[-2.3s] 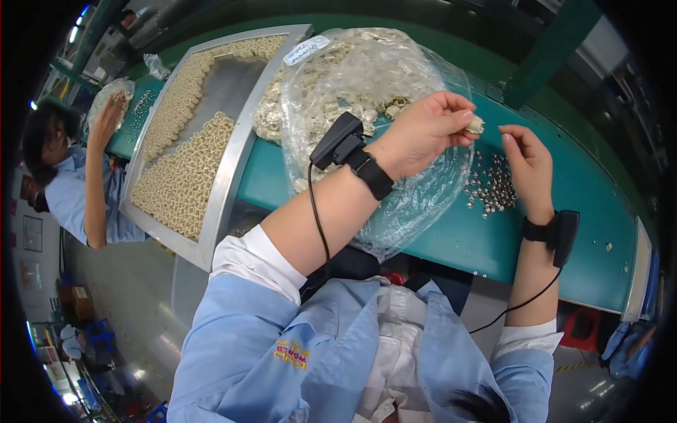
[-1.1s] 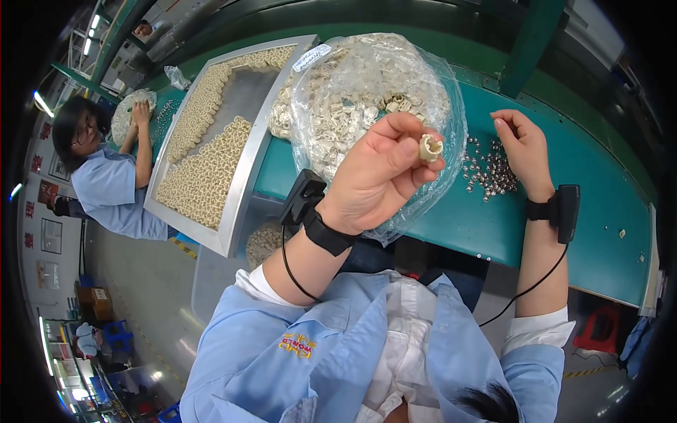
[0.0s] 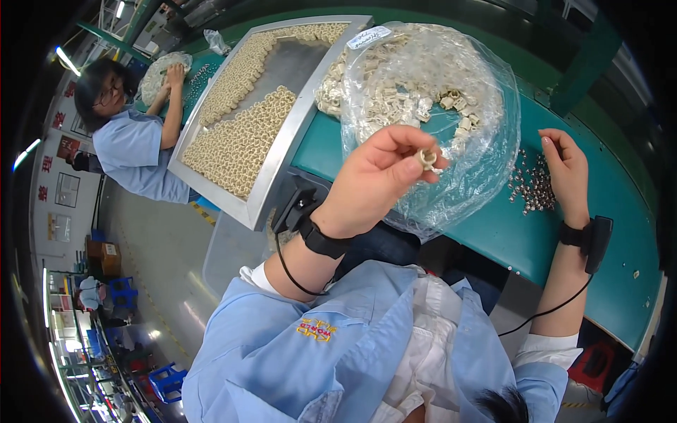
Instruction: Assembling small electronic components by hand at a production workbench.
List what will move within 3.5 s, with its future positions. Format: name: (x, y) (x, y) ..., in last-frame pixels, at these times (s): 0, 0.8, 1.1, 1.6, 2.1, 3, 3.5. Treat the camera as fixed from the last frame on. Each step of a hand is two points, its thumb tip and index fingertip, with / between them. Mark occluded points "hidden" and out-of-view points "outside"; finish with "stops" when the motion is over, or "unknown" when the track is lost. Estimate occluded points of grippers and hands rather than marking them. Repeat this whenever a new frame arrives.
cream plastic socket housing: (428, 160) (267, 130) hidden hidden hidden hidden hidden
left hand: (419, 163)/(428, 134) (268, 135)/(262, 125) (176, 136)/(172, 133) (181, 155)/(177, 152) (175, 153)/(172, 145) (226, 119)/(237, 120) (187, 142)/(210, 170)

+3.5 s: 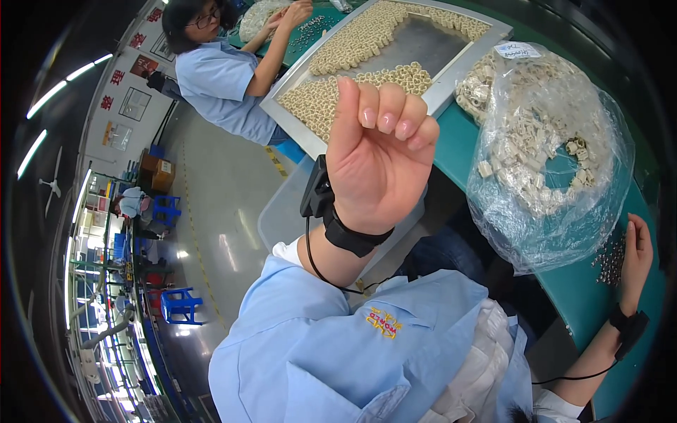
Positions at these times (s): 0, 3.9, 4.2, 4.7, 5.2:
left hand: (340, 82)/(367, 125) (444, 120)/(462, 174) (461, 139)/(468, 189) (579, 175)/(578, 154) (580, 151)/(587, 137)

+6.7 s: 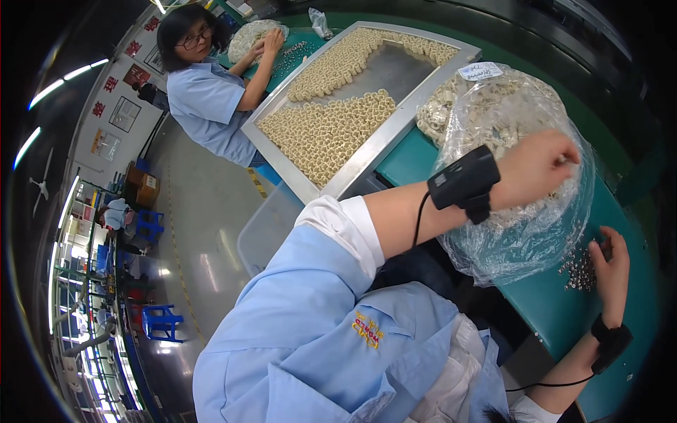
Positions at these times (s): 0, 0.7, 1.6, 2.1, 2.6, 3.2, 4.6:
cream plastic socket housing: hidden hidden hidden hidden hidden (577, 193) (587, 211)
left hand: (568, 176)/(573, 165) (590, 212)/(594, 204) (588, 219)/(591, 213) (588, 221)/(591, 215) (588, 218)/(590, 212) (580, 204)/(583, 195) (588, 201)/(590, 204)
right hand: (601, 243)/(604, 232) (597, 249)/(598, 249) (597, 243)/(598, 243) (599, 246)/(598, 242) (601, 244)/(599, 240) (591, 231)/(590, 224) (594, 221)/(593, 213)

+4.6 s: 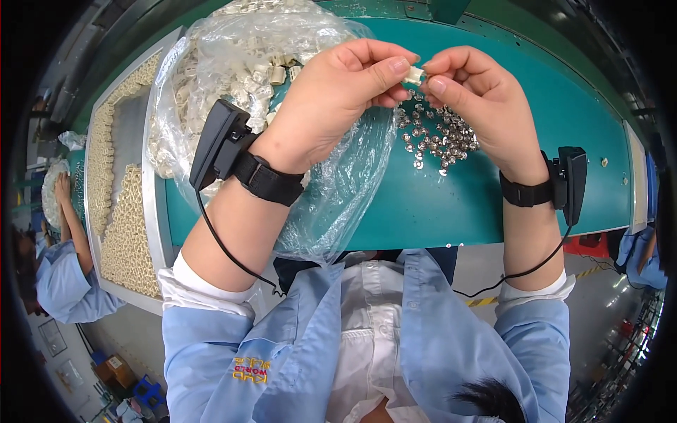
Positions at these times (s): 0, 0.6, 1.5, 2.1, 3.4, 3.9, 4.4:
cream plastic socket housing: (414, 75) (412, 73) (414, 85) (425, 81) (427, 85) (403, 56) (406, 71)
small round metal contact: (424, 78) (421, 73) (423, 83) (445, 79) (449, 90) (434, 82) (417, 74)
left hand: (403, 63)/(413, 61) (401, 69)/(402, 58) (411, 89)/(411, 69) (419, 88)/(424, 61) (426, 95)/(441, 74) (392, 58)/(399, 44) (394, 49)/(412, 60)
right hand: (434, 79)/(427, 68) (428, 75)/(423, 76) (432, 83)/(431, 88) (471, 104)/(457, 89) (443, 68)/(426, 74) (445, 65)/(431, 51) (436, 77)/(424, 67)

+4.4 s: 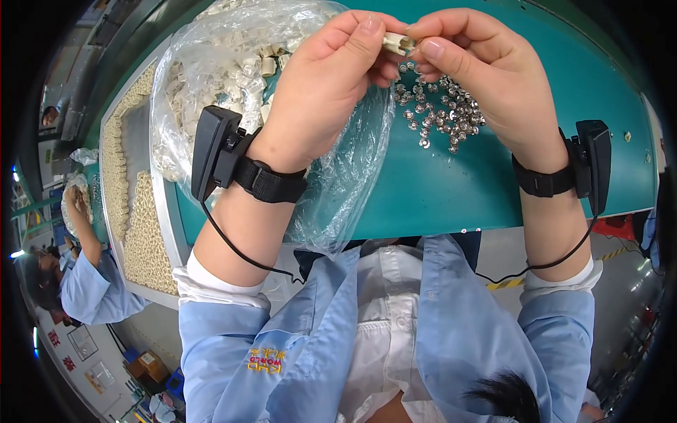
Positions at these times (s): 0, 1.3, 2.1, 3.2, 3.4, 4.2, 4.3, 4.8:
cream plastic socket housing: (397, 43) (406, 61) (412, 67) outside (295, 14) hidden hidden hidden
left hand: (377, 22)/(402, 31) (403, 45)/(396, 50) (412, 49)/(406, 52) (366, 8)/outside (306, 34)/(293, 13) (121, 225)/(118, 225) (126, 223)/(123, 223) (130, 232)/(129, 232)
right hand: (430, 45)/(416, 37) (422, 58)/(414, 63) (421, 64)/(416, 73) (441, 17)/(435, 14) (449, 20)/(442, 14) (445, 27)/(439, 23) unknown

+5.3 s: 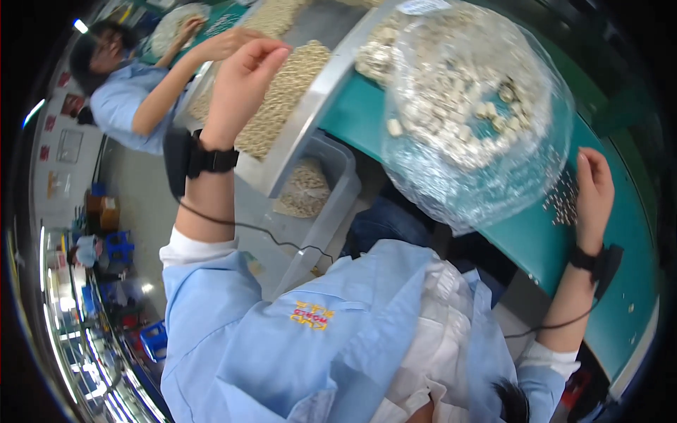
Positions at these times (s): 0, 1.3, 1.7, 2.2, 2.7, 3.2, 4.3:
cream plastic socket housing: hidden (571, 141) (560, 139) (564, 154) (563, 155) (562, 158) (566, 164)
left hand: (285, 57)/(284, 54) (570, 153)/(568, 141) (562, 148)/(559, 140) (566, 161)/(565, 155) (564, 162)/(564, 155) (561, 166)/(564, 158) (565, 164)/(571, 161)
right hand: (583, 158)/(581, 151) (559, 169)/(561, 162) (567, 170)/(567, 168) (584, 173)/(583, 170) (578, 173)/(579, 169) (580, 176)/(581, 166) (573, 173)/(576, 152)

